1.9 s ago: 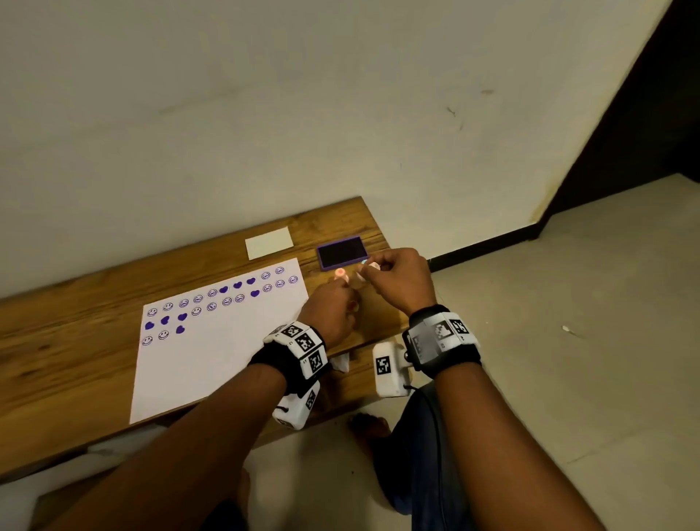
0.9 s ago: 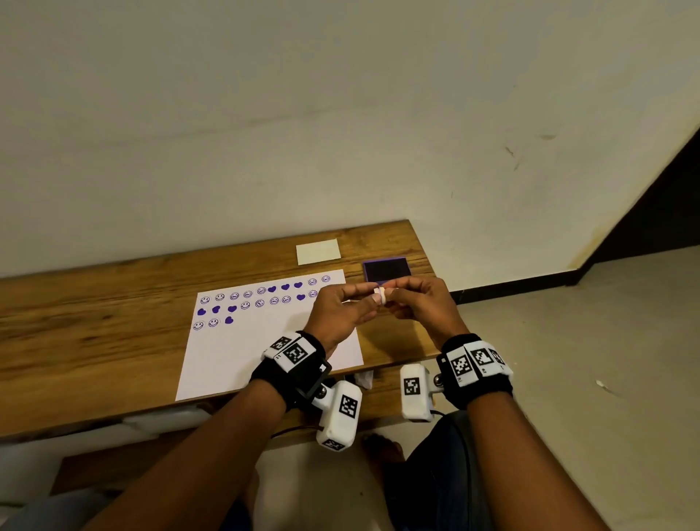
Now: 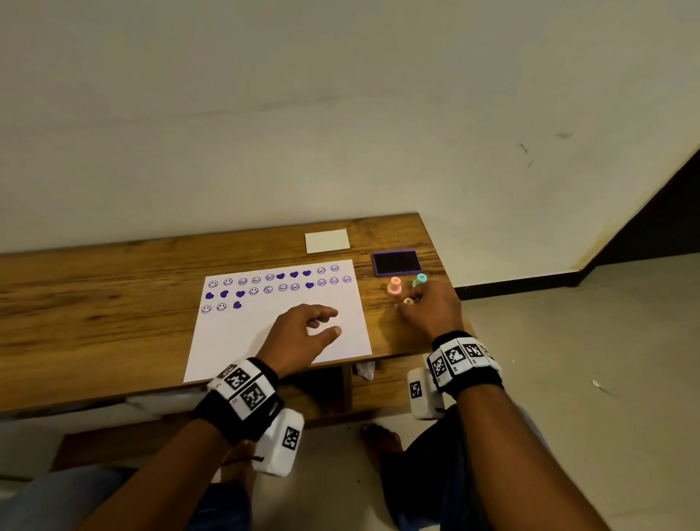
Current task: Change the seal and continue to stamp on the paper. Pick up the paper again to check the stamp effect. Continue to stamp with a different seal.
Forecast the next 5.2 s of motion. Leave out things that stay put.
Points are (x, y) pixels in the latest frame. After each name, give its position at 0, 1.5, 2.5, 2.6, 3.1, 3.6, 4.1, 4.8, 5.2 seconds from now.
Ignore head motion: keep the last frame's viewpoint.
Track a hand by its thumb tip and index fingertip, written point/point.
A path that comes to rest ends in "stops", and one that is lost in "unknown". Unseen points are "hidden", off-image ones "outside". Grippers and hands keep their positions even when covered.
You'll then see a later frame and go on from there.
white paper sheet with purple stamp prints: (280, 317) (275, 308) (296, 263) (297, 263) (294, 275) (293, 307) (286, 307) (278, 308) (278, 308)
small cream stamp: (407, 303) (398, 304) (398, 304) (398, 304) (398, 304) (398, 304) (398, 304) (398, 304) (387, 299)
left hand: (339, 325)/(335, 308) (260, 343)/(257, 325) (182, 332)/(174, 315) (188, 343)/(180, 319) (190, 338)/(181, 314) (193, 321)/(191, 306) (254, 324)/(259, 307) (291, 335)/(295, 313) (310, 326)/(313, 310)
right hand: (401, 303)/(409, 297) (337, 291)/(365, 266) (361, 263)/(364, 252) (361, 266)/(362, 252) (360, 271)/(358, 257) (346, 295)/(357, 286) (346, 294)/(359, 284) (389, 272)/(400, 266) (387, 294)/(394, 290)

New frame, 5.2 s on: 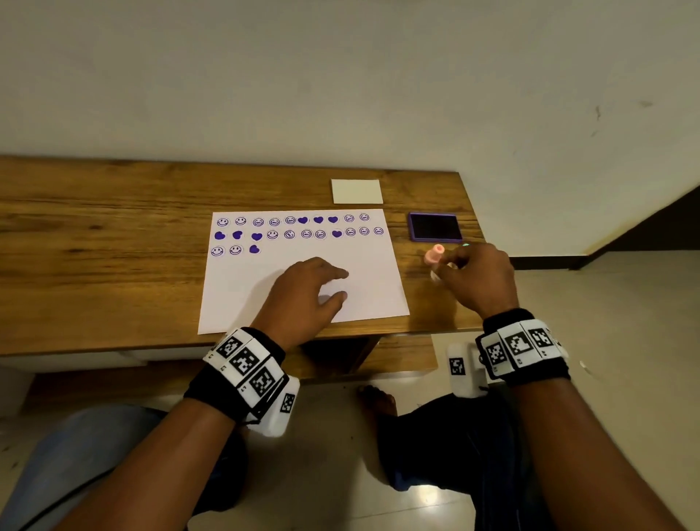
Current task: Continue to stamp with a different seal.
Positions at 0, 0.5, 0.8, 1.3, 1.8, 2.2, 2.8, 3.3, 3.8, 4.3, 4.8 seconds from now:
white paper sheet with purple stamp prints: (302, 267) (302, 267) (302, 267) (302, 267) (302, 267) (302, 267) (302, 265) (325, 276) (322, 277) (329, 273) (329, 273)
small cream stamp: (437, 273) (392, 261) (433, 225) (437, 224) (434, 222) (374, 215) (337, 253) (336, 252) (294, 254) (286, 255) (286, 256)
small round stamp cap with red and yellow sticker: hidden (384, 262) (368, 247) (354, 265) (347, 267) (299, 262) (283, 283) (319, 300) (247, 274) (261, 284) (255, 279)
left hand: (347, 294)/(349, 275) (388, 271)/(381, 244) (373, 256)/(368, 239) (364, 267)/(357, 247) (358, 272)/(352, 252) (312, 264)/(305, 250) (293, 287)/(290, 266) (325, 302)/(322, 287) (257, 280)/(253, 262) (269, 289)/(261, 274) (264, 284)/(253, 269)
right hand: (433, 265)/(439, 262) (397, 263)/(391, 249) (437, 231)/(437, 221) (435, 222)/(444, 219) (432, 224)/(445, 211) (385, 216)/(382, 215) (351, 263)/(347, 245) (353, 254)/(349, 240) (297, 252)/(299, 249) (292, 252)/(293, 255) (289, 255)/(296, 254)

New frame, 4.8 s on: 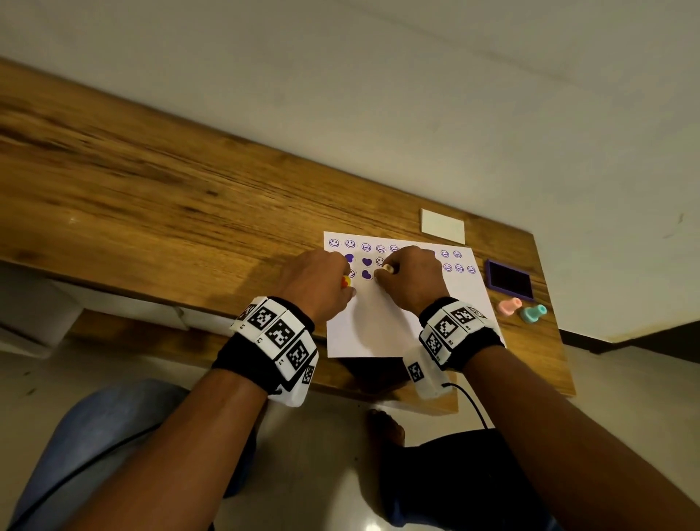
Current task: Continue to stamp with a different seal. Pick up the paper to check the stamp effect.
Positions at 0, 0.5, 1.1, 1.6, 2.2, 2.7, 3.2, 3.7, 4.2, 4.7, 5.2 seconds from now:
white paper sheet with purple stamp prints: (402, 296) (402, 296) (402, 296) (402, 296) (402, 296) (402, 296) (402, 296) (402, 296) (402, 296) (412, 288) (437, 251)
small cream stamp: (384, 269) (383, 273) (391, 263) (437, 298) (444, 290) (467, 305) (543, 333) (546, 336) (549, 338) (552, 341) hidden
small round stamp cap with red and yellow sticker: (347, 281) (350, 291) (354, 285) (406, 289) (438, 288) (460, 304) hidden hidden hidden (548, 344) hidden
left hand: (357, 290)/(344, 271) (357, 297)/(348, 280) (367, 289)/(356, 268) (409, 298)/(403, 277) (434, 298)/(431, 275) (459, 308)/(454, 290) (445, 339)/(445, 314) (419, 333)/(422, 309) (415, 329)/(419, 306) (416, 329)/(421, 305) (398, 295)/(401, 279)
right hand: (379, 268)/(383, 268) (375, 271)/(386, 261) (379, 257)/(387, 257) (434, 292)/(432, 289) (444, 290)/(436, 283) (464, 308)/(452, 304) (526, 326)/(534, 327) (516, 317)/(520, 319) (473, 314)/(489, 331) (490, 288)/(509, 279) (505, 285)/(504, 280)

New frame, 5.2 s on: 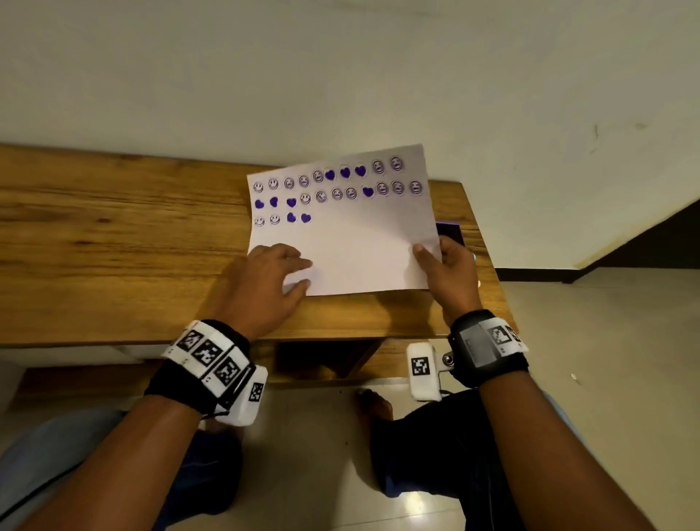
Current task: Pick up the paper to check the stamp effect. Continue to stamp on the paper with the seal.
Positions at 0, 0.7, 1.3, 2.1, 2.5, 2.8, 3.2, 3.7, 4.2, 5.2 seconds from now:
white paper sheet with purple stamp prints: (340, 228) (355, 211) (336, 235) (312, 271) stops
small cream stamp: hidden hidden hidden hidden (469, 286) (404, 273) (371, 275) (411, 247) (437, 217) (433, 237)
small round stamp cap with red and yellow sticker: hidden hidden hidden hidden hidden (398, 273) (366, 276) (339, 258) (329, 266) (327, 267)
left hand: (308, 282)/(311, 265) (215, 280)/(208, 259) (208, 270)/(205, 255) (331, 309)/(336, 285) (331, 303)/(333, 275) (351, 288)/(349, 261) (363, 286)/(360, 260) (342, 264)/(342, 255) (341, 272)/(339, 256) (338, 273)/(338, 253)
right hand: (417, 245)/(418, 240) (428, 245)/(425, 230) (414, 256)/(413, 246) (420, 266)/(432, 258) (458, 288)/(461, 282) (408, 270)/(406, 263) (380, 276)/(373, 264) (416, 255)/(412, 240) (435, 214)/(441, 214) (429, 240)/(437, 231)

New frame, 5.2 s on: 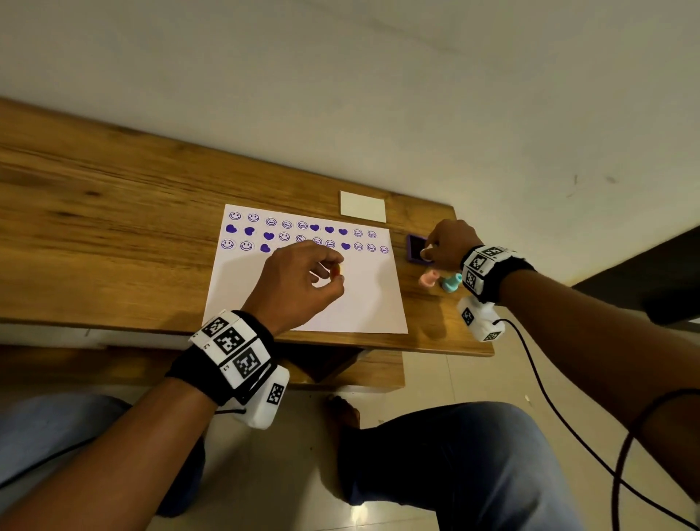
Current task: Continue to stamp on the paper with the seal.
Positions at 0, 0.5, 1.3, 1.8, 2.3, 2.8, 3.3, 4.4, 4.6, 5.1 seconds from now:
white paper sheet with purple stamp prints: (307, 272) (307, 272) (321, 279) (325, 288) stops
small cream stamp: (428, 252) (380, 265) (374, 265) (344, 274) (322, 257) (313, 261) (309, 262) (341, 282) (350, 277) (342, 279)
small round stamp cap with red and yellow sticker: (335, 269) (302, 267) (283, 267) (272, 267) (270, 271) (273, 272) (269, 267) (320, 276) (329, 271) (332, 279)
left hand: (341, 276)/(343, 257) (310, 273)/(314, 254) (319, 307)/(323, 290) (283, 267)/(286, 253) (280, 273)/(281, 261) (287, 274)/(284, 258) (281, 269)/(280, 254) (325, 279)/(325, 265) (331, 277)/(333, 262) (333, 284)/(336, 265)
right hand: (422, 254)/(430, 246) (388, 268)/(379, 256) (384, 266)/(371, 253) (351, 273)/(349, 264) (321, 253)/(326, 248) (313, 258)/(320, 248) (311, 258)/(318, 247) (345, 277)/(345, 270) (354, 273)/(357, 261) (344, 277)/(340, 269)

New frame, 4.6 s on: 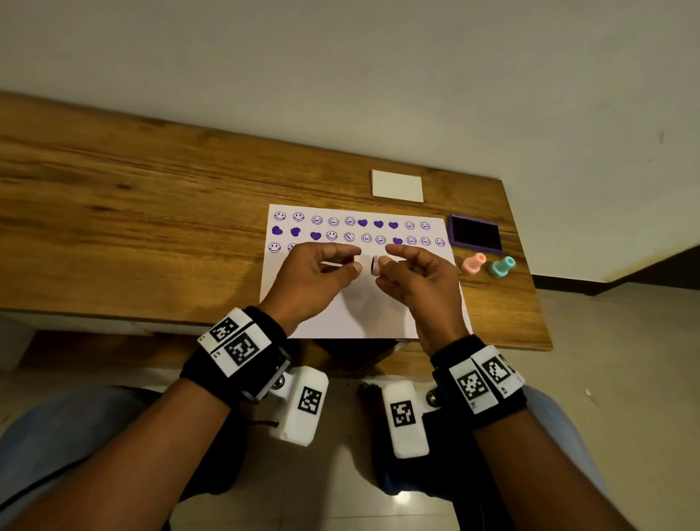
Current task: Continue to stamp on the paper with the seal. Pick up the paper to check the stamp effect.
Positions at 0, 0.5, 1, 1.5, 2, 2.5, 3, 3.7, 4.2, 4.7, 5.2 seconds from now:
white paper sheet with purple stamp prints: (362, 272) (362, 272) (362, 272) (362, 272) (362, 272) (362, 272) (356, 272) (349, 268) (361, 268) (387, 213) (385, 206)
small cream stamp: (378, 265) (369, 268) (372, 272) (500, 285) (519, 284) (515, 293) (515, 293) (515, 293) hidden hidden hidden
small round stamp cap with red and yellow sticker: (357, 258) (361, 267) (366, 268) hidden hidden hidden hidden (506, 297) hidden hidden hidden
left hand: (359, 265)/(361, 248) (361, 273)/(364, 251) (367, 272)/(369, 250) (324, 262)/(322, 247) (309, 278)/(279, 227) (309, 293)/(276, 228) (308, 290)/(271, 234) (308, 290)/(271, 235) (308, 289)/(271, 233) (264, 239)/(239, 217) (226, 255)/(219, 235)
right hand: (385, 259)/(388, 246) (373, 265)/(369, 256) (376, 265)/(370, 259) (486, 277)/(498, 272) (491, 269)/(507, 262) (423, 272)/(432, 285) (418, 282)/(451, 302) (409, 272)/(419, 298) (446, 263)/(448, 255) (473, 236)/(470, 228) (482, 238)/(476, 220)

